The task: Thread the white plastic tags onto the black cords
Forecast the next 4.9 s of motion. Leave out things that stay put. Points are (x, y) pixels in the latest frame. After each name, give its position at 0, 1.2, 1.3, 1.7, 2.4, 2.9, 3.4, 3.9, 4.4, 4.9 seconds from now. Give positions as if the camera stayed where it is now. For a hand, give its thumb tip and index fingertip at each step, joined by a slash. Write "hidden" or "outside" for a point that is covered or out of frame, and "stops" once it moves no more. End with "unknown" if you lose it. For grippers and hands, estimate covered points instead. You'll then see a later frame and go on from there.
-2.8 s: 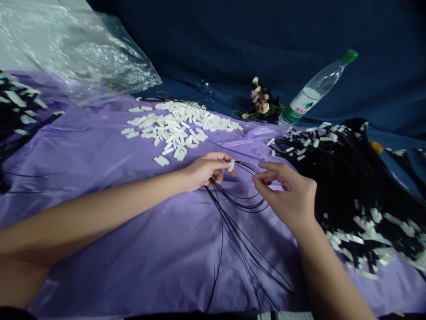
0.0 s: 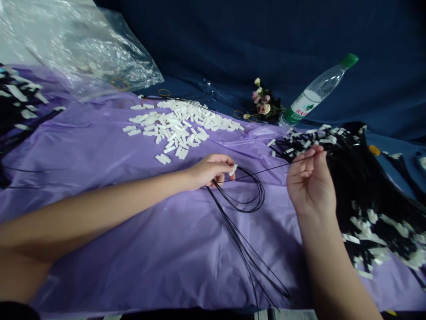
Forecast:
bundle of black cords with white tags: (230, 197) (231, 197) (231, 197) (231, 197) (231, 198) (231, 197) (231, 194) (227, 181) stops
left hand: (235, 169)/(236, 170) (237, 169)/(237, 166) (238, 170)/(238, 167) (239, 171)/(238, 170) (238, 171)/(238, 168) (236, 169)/(237, 168) (235, 163)/(234, 162) (234, 155)/(232, 159) (234, 154)/(232, 157) (233, 152)/(231, 160)
right hand: (320, 150)/(321, 150) (250, 180)/(259, 161) (249, 178)/(259, 161) (247, 174)/(259, 162) (246, 174)/(251, 164) (246, 173)/(250, 170) (261, 182)/(271, 173) (229, 200)/(227, 197) (232, 196)/(232, 189) (227, 197)/(225, 191)

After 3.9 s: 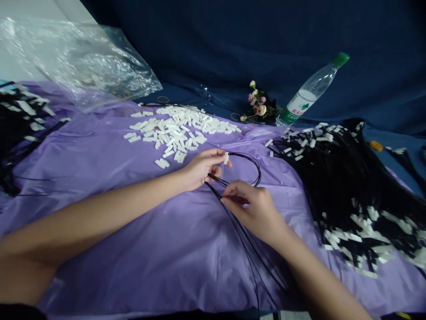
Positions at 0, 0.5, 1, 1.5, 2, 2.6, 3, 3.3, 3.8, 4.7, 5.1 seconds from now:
bundle of black cords with white tags: (224, 183) (222, 181) (221, 181) (220, 181) (219, 182) (223, 205) (217, 219) (211, 201) (212, 190) (217, 194) (216, 192)
left hand: (230, 157)/(228, 161) (230, 156)/(228, 159) (229, 154)/(227, 162) (230, 156)/(230, 163) (232, 159)/(232, 165) (243, 180)/(243, 183) (233, 174)/(231, 181) (218, 159)/(220, 159) (216, 159)/(218, 158) (223, 162)/(222, 162) (222, 163)/(222, 164)
right hand: (226, 201)/(224, 198) (229, 197)/(228, 191) (224, 199)/(221, 193) (221, 197)/(221, 189) (221, 198)/(218, 189) (228, 222)/(223, 214) (223, 270)/(222, 259) (253, 251)/(270, 237) (314, 157)/(322, 157) (243, 180)/(259, 160) (242, 181)/(247, 166)

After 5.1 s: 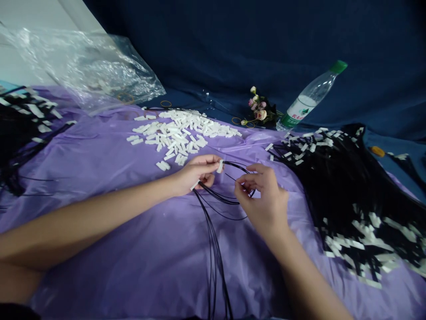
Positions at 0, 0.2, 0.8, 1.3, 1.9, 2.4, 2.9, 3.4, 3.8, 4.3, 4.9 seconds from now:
bundle of black cords with white tags: (216, 196) (216, 196) (216, 197) (217, 198) (217, 195) (218, 196) (218, 198) (215, 198) (215, 196) (209, 192) (207, 192)
right hand: (242, 185)/(247, 170) (240, 184)/(243, 172) (242, 185)/(243, 173) (243, 184)/(244, 177) (246, 184)/(246, 177) (244, 185)/(245, 178) (236, 180)/(234, 175) (232, 178)/(230, 176) (232, 180)/(227, 177) (209, 209)/(198, 212) (215, 200)/(207, 193)

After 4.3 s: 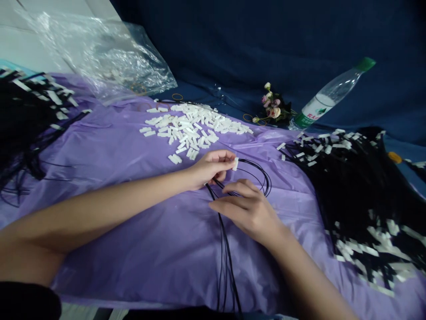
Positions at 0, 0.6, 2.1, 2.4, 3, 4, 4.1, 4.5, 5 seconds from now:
bundle of black cords with white tags: (222, 187) (220, 187) (229, 192) (230, 192) (230, 193) (229, 192) (229, 192) (230, 191) (232, 180)
left hand: (238, 164)/(236, 162) (238, 164)/(236, 161) (235, 165)/(236, 162) (236, 165)/(236, 161) (237, 165)/(237, 161) (240, 164)/(237, 161) (240, 164)/(237, 161) (239, 163)/(235, 161) (229, 150)/(227, 155)
right hand: (222, 204)/(212, 206) (229, 196)/(222, 188) (249, 184)/(256, 171) (249, 183)/(257, 171) (250, 183)/(257, 170) (247, 176)/(244, 177) (247, 176)/(243, 179) (247, 177)/(242, 175) (228, 213)/(218, 213)

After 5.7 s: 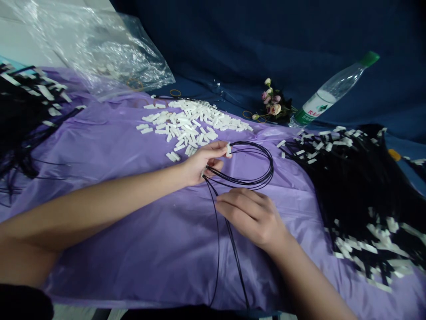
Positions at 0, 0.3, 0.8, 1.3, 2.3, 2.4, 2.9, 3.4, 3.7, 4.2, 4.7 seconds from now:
bundle of black cords with white tags: (230, 180) (230, 181) (229, 181) (229, 183) (229, 183) (228, 182) (228, 174) (230, 185) (230, 187) (230, 188) (231, 192)
left hand: (231, 149)/(227, 156) (231, 149)/(228, 154) (231, 149)/(228, 155) (227, 151)/(227, 155) (228, 151)/(227, 155) (227, 151)/(226, 156) (225, 147)/(223, 150) (232, 153)/(230, 153) (232, 157)/(234, 154) (234, 159)/(234, 156) (235, 160)/(235, 158)
right hand: (224, 207)/(218, 210) (232, 205)/(224, 206) (227, 208)/(218, 206) (229, 207)/(219, 208) (223, 206)/(217, 207) (226, 205)/(220, 203) (290, 184)/(297, 184) (262, 179)/(272, 157) (254, 181)/(255, 163) (253, 181)/(256, 162) (256, 179)/(245, 168)

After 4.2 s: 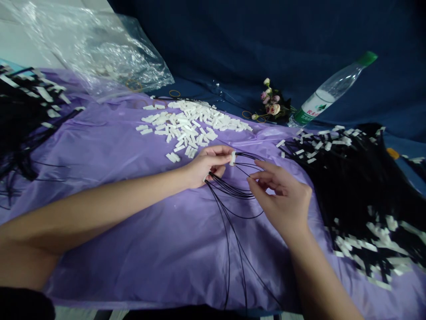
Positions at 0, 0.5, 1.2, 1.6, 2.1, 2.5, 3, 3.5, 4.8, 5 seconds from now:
bundle of black cords with white tags: (230, 188) (231, 192) (232, 197) (230, 196) (229, 192) (223, 187) (223, 187) (230, 192) (232, 195) (232, 195)
right hand: (253, 181)/(256, 162) (256, 179)/(245, 168) (247, 177)/(242, 166) (246, 174)/(245, 169) (245, 174)/(241, 176) (227, 205)/(216, 205) (225, 208)/(212, 207) (312, 157)/(317, 153) (248, 179)/(264, 178) (248, 180)/(264, 178)

